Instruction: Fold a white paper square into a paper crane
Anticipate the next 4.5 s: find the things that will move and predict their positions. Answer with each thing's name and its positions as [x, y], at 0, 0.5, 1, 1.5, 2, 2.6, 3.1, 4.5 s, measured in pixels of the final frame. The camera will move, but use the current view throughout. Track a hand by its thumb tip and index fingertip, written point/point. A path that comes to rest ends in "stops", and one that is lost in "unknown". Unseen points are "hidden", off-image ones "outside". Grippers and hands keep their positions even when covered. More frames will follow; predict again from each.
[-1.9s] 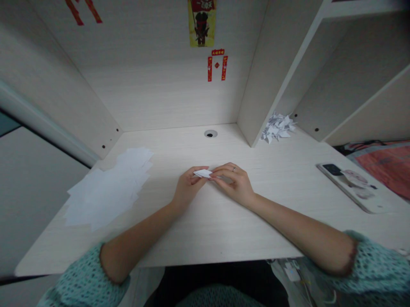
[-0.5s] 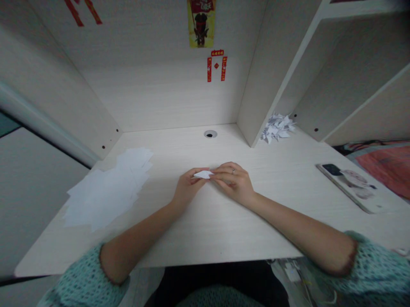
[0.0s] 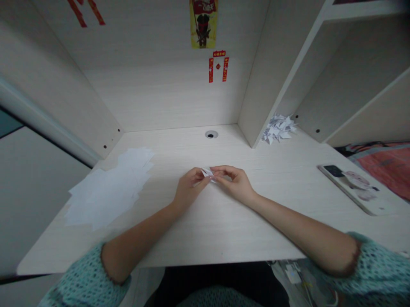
left hand: [212, 179]/[210, 177] [212, 180]/[206, 176] [212, 179]/[209, 178] [210, 179]/[207, 181] [210, 176]/[211, 178] [208, 175]/[207, 184] [210, 176]/[204, 187] [204, 171]/[206, 179]
right hand: [213, 177]/[211, 170] [213, 179]/[213, 175] [213, 179]/[214, 177] [212, 181]/[213, 179] [213, 178]/[210, 172] [211, 181]/[210, 169] [209, 184]/[211, 190] [207, 188]/[208, 194]

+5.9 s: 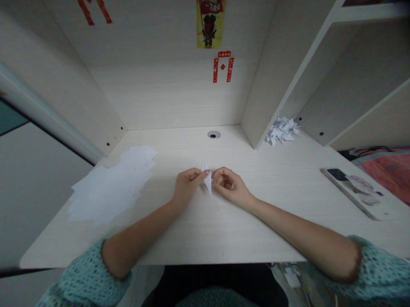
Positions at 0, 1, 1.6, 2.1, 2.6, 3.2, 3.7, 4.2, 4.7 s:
left hand: [209, 172]/[206, 181] [212, 174]/[213, 184] [211, 175]/[214, 181] [211, 174]/[214, 179] [213, 176]/[215, 182] [215, 178]/[216, 185] [214, 177]/[216, 182] [211, 175]/[214, 176] [211, 176]/[213, 181]
right hand: [212, 185]/[213, 179] [216, 181]/[214, 181] [217, 188]/[209, 182] [217, 183]/[212, 180] [218, 187]/[212, 184] [216, 192]/[212, 187] [213, 185]/[215, 184] [214, 177]/[216, 178] [214, 179]/[212, 176]

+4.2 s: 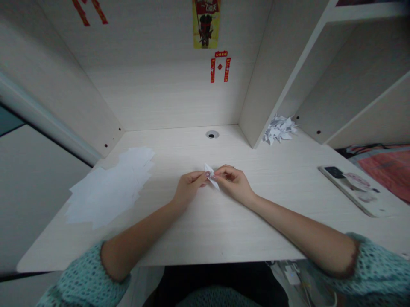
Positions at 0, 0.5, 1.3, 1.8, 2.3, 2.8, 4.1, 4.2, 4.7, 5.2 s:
left hand: [210, 174]/[213, 176] [210, 176]/[211, 181] [209, 175]/[205, 185] [208, 174]/[203, 185] [211, 177]/[204, 188] [209, 175]/[204, 186] [207, 171]/[210, 173] [205, 170]/[209, 172] [206, 172]/[207, 180] [209, 175]/[211, 184]
right hand: [213, 177]/[214, 177] [212, 179]/[211, 176] [212, 179]/[211, 182] [211, 180]/[211, 183] [210, 184]/[211, 191] [210, 183]/[213, 191] [219, 177]/[213, 170] [217, 179]/[209, 170] [216, 182]/[208, 176] [214, 183]/[211, 181]

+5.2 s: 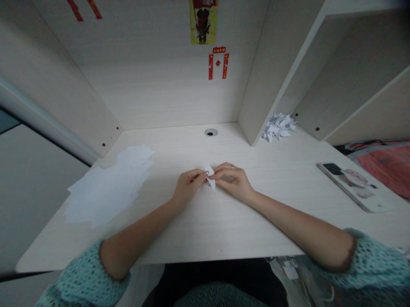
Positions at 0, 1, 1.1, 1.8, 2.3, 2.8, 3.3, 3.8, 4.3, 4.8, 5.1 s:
left hand: [208, 173]/[209, 182] [209, 175]/[209, 180] [207, 174]/[210, 179] [209, 173]/[208, 177] [209, 173]/[207, 180] [205, 170]/[204, 176] [204, 170]/[203, 179] [190, 159]/[201, 165] [207, 170]/[209, 173] [203, 166]/[207, 171] [208, 171]/[209, 167]
right hand: [213, 181]/[210, 179] [214, 175]/[212, 174] [213, 175]/[213, 172] [212, 178]/[210, 176] [211, 178]/[210, 173] [216, 169]/[210, 168] [209, 179]/[210, 182] [211, 177]/[211, 181] [212, 179]/[212, 170] [214, 176]/[211, 166] [214, 177]/[210, 167]

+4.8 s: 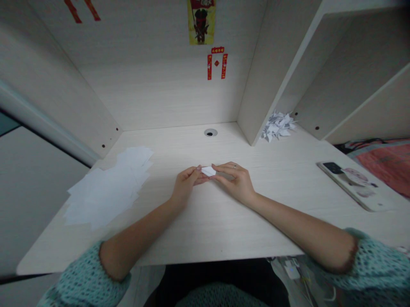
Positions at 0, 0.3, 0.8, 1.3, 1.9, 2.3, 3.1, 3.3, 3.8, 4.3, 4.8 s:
left hand: [203, 167]/[207, 172] [208, 171]/[209, 167] [209, 174]/[211, 169] [209, 173]/[211, 170] [211, 178]/[212, 173] [210, 178]/[210, 173] [212, 179]/[208, 167] [212, 179]/[206, 165] [213, 181]/[210, 173] [211, 180]/[211, 175] [209, 176]/[210, 179]
right hand: [214, 177]/[211, 167] [213, 178]/[210, 167] [214, 179]/[209, 169] [214, 177]/[210, 171] [216, 174]/[214, 172] [216, 175]/[212, 167] [214, 174]/[213, 174] [212, 176]/[210, 173] [212, 179]/[213, 176] [212, 179]/[212, 177] [211, 181]/[213, 181]

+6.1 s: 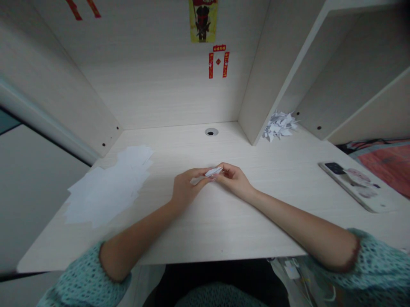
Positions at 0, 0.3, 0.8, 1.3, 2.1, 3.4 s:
left hand: [212, 179]/[211, 171] [209, 179]/[210, 171] [210, 177]/[211, 167] [212, 176]/[214, 168] [204, 172]/[208, 159] [208, 173]/[211, 169]

